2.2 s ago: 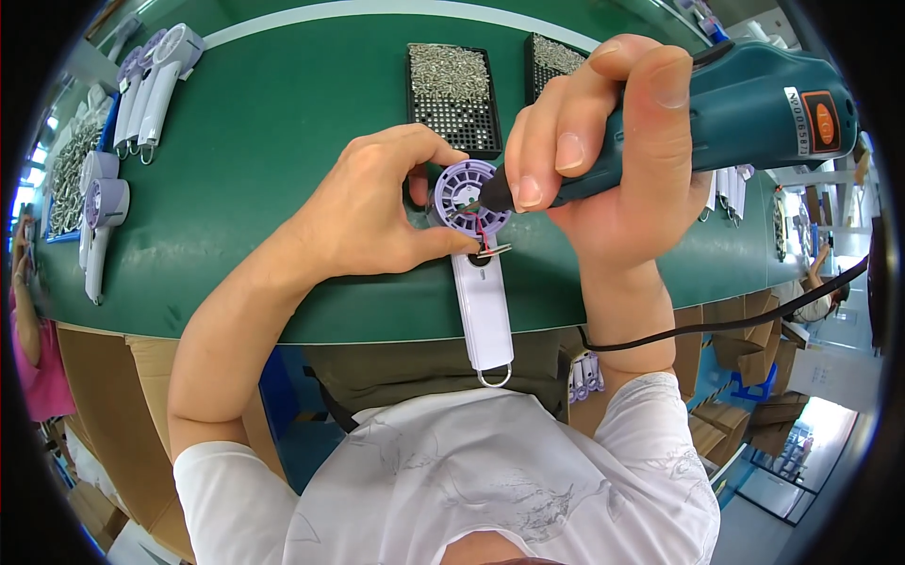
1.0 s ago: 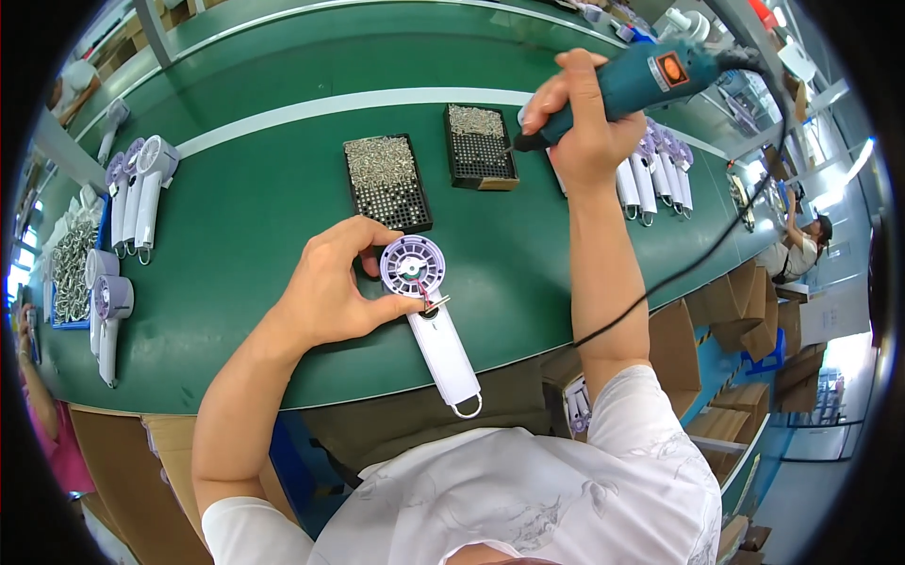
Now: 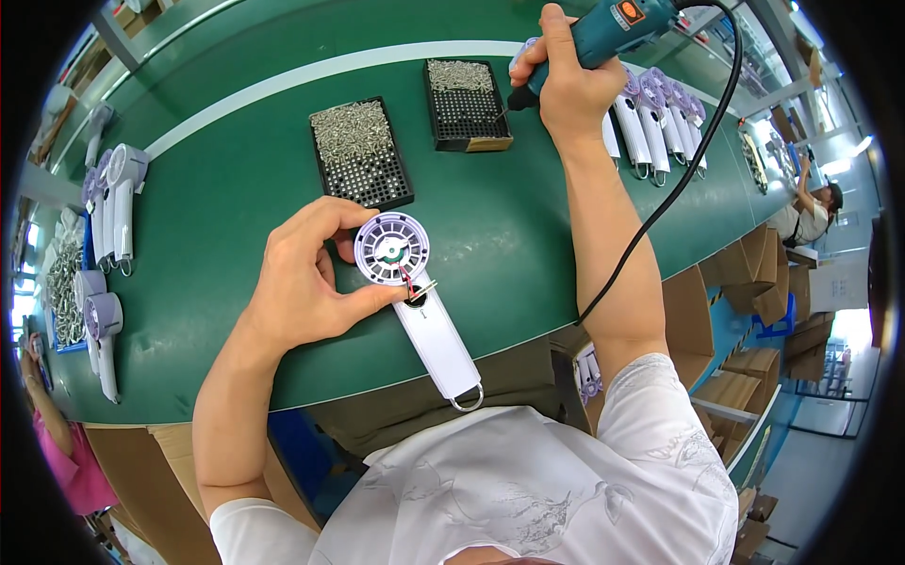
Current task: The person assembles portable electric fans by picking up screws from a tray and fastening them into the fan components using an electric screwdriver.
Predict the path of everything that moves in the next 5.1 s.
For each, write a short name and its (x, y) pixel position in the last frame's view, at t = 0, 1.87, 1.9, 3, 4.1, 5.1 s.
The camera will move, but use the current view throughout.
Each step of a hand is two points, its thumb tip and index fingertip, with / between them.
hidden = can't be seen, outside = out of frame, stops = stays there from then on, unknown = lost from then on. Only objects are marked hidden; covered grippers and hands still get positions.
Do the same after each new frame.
teal electric screwdriver: (601, 37) (585, 101) (588, 101) (594, 121) (573, 125) (436, 62)
left hand: (404, 290)/(374, 223) (413, 287)/(390, 216) (413, 288)/(391, 216) (388, 233)/(381, 222) (421, 275)/(395, 204) (428, 278)/(393, 215)
right hand: (547, 8)/(539, 36) (603, 51)/(506, 39) (608, 50)/(509, 37) (628, 73)/(512, 42) (473, 88)/(461, 83) (319, 135)/(339, 136)

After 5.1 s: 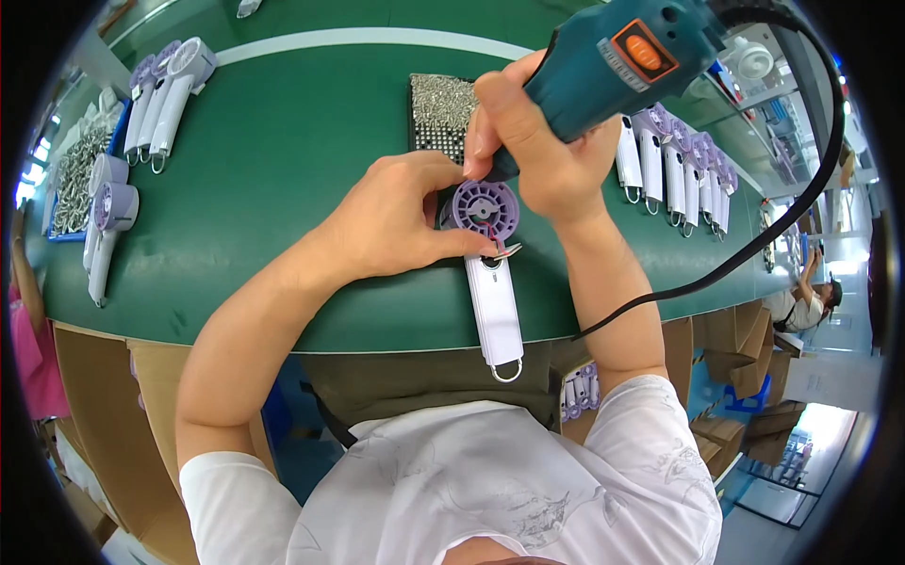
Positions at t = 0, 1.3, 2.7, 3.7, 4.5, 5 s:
teal electric screwdriver: (594, 78) (580, 70) (661, 144) (510, 297) (749, 239) (752, 225)
white and purple handheld fan: (491, 277) (485, 287) (487, 287) (488, 248) (742, 242) (735, 211)
left hand: (492, 256)/(467, 192) (471, 271)/(465, 198) (474, 267)/(464, 198) (460, 236)/(445, 175) (397, 109)/(391, 105) outside
right hand: (474, 91)/(484, 100) (502, 59)/(502, 75) (561, 157)/(554, 153) (507, 318)/(532, 260) (733, 252)/(740, 265) (737, 228)/(739, 244)

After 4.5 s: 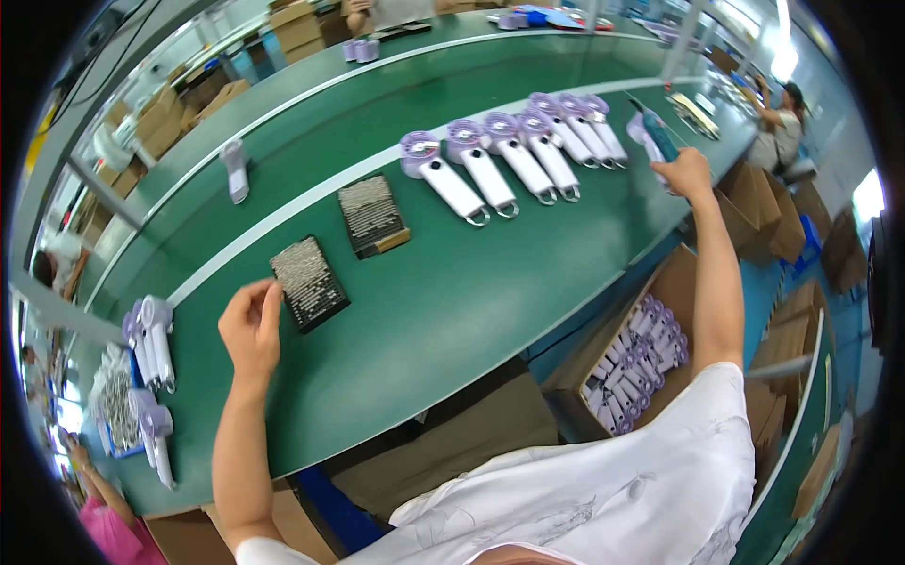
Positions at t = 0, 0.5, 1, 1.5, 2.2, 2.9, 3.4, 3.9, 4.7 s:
teal electric screwdriver: (660, 138) (658, 122) (725, 200) (428, 206) (328, 194) (309, 205) (320, 197) (286, 292) (257, 319)
white and purple handheld fan: (653, 148) (630, 129) stops
white and purple handheld fan: (236, 169) (236, 169) (250, 154) (232, 307) (267, 322) (274, 325) stops
left hand: (274, 286)/(273, 283) (251, 168)/(232, 187) (257, 159)/(252, 168) (225, 309)/(248, 311) (277, 333)/(293, 337) (286, 338)/(298, 341) (298, 342)/(310, 345) stops
right hand: (654, 165)/(673, 168) (648, 138)/(663, 149) (697, 180)/(687, 155) (385, 196)/(380, 218) (289, 199)/(293, 202) (274, 224)/(283, 227) (281, 211)/(289, 212) (285, 241)/(238, 276) (244, 317)/(242, 324)

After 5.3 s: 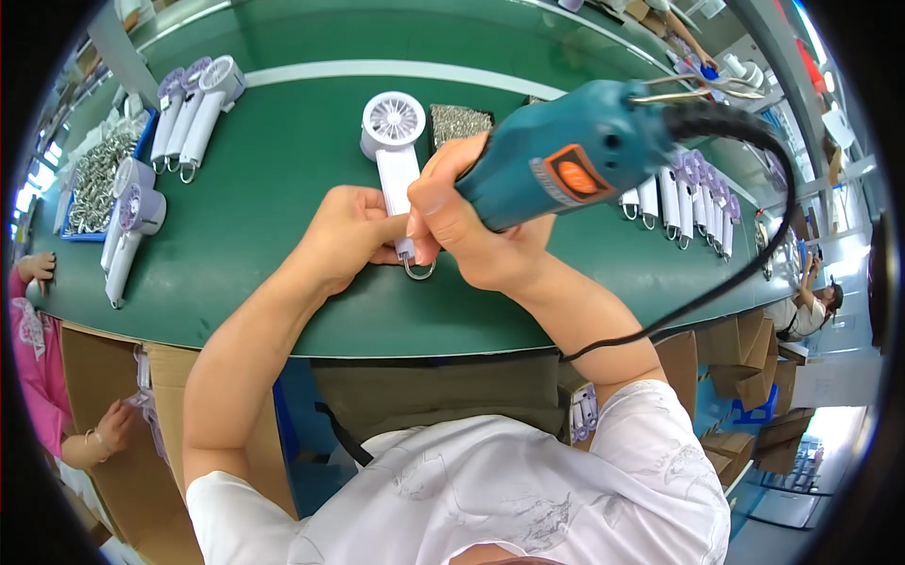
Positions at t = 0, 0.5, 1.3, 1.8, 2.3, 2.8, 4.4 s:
teal electric screwdriver: (544, 158) (637, 162) (479, 180) (466, 171) (626, 127) (603, 121) (644, 155)
white and purple handheld fan: (399, 175) (374, 196) (438, 300) (434, 299) (455, 305) (467, 301) (476, 303)
left hand: (416, 221)/(411, 225) (396, 244)/(365, 242) (396, 295)/(380, 244) (421, 269)/(433, 202) (448, 283)/(441, 220) (460, 286)/(458, 219) (468, 283)/(470, 217)
right hand: (414, 200)/(426, 199) (597, 123)/(567, 123) (458, 222)/(472, 236) (443, 220)/(463, 222) (623, 51)/(598, 77) (579, 77)/(557, 89) (664, 102)/(604, 91)

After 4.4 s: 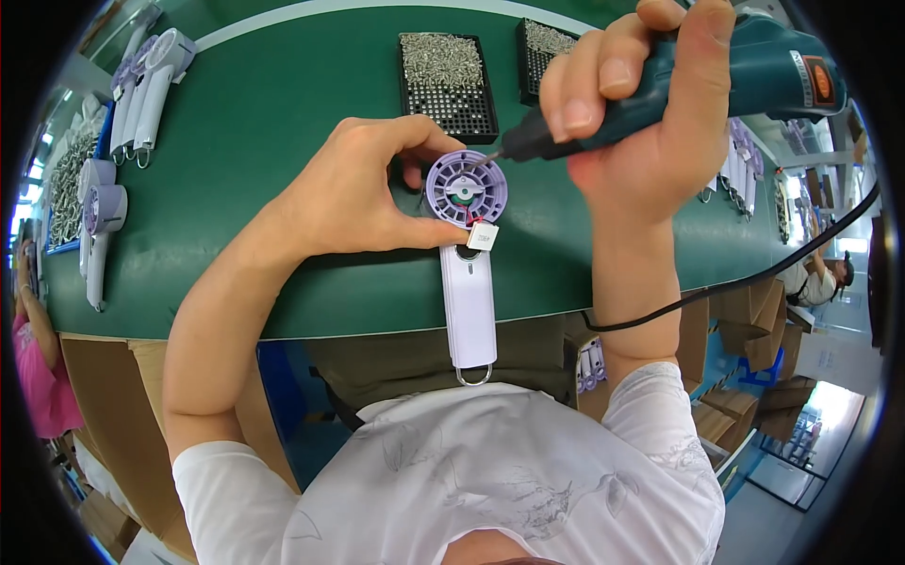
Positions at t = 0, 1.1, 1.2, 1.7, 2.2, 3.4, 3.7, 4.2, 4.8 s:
teal electric screwdriver: (693, 85) (684, 129) (676, 144) (702, 139) (667, 106) (736, 67) (701, 52) (693, 46) (682, 39)
white and purple handheld fan: (467, 261) (468, 266) (470, 263) (474, 263) (474, 266) (485, 264) stops
left hand: (456, 237)/(458, 154) (460, 234)/(452, 173) (457, 235)/(448, 174) (460, 235)/(457, 167) (465, 226)/(455, 169) (473, 238)/(470, 164) stops
right hand: (718, 22)/outside (467, 174)/(478, 126) (455, 203)/(469, 139) (523, 135)/(516, 120) (461, 119)/(466, 107) (711, 21)/(691, 34) (670, 8)/(651, 36) unknown

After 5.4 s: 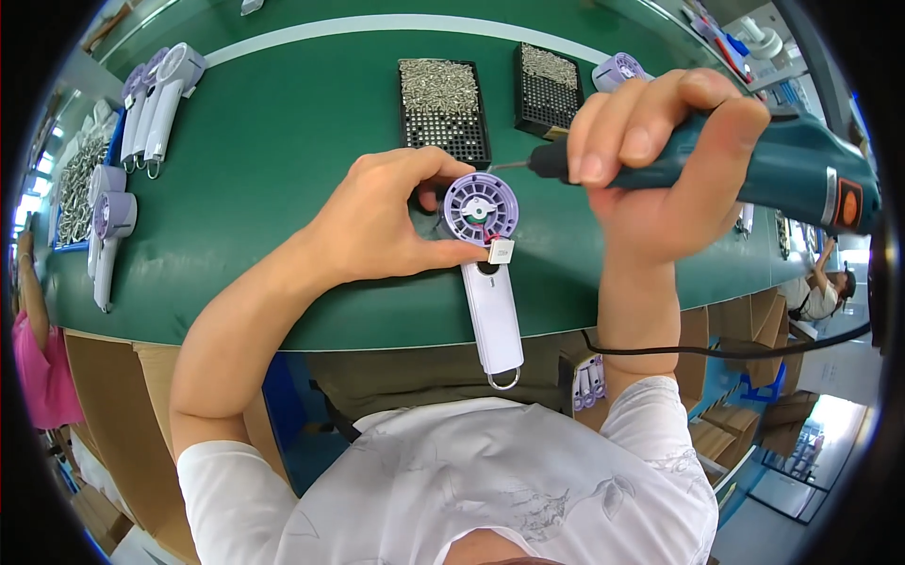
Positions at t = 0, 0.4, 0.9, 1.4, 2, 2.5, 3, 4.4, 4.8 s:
teal electric screwdriver: (721, 158) (705, 177) (674, 131) (575, 50) (627, 62) (620, 59) (570, 38) (607, 98) (558, 91)
left hand: (474, 253)/(468, 181) (472, 253)/(467, 181) (471, 253)/(465, 182) (478, 255)/(456, 187) (471, 258)/(462, 186) (473, 260)/(461, 188) (472, 258)/(459, 185) (457, 243)/(438, 192) (452, 239)/(441, 188)
right hand: (769, 139)/(694, 69) (683, 156)/(612, 92) (532, 96)/(532, 90) (451, 76)/(458, 82) (574, 20)/(555, 31) (562, 23)/(548, 33) (502, 6)/(498, 25) (474, 181)/(488, 163) (461, 202)/(485, 169)

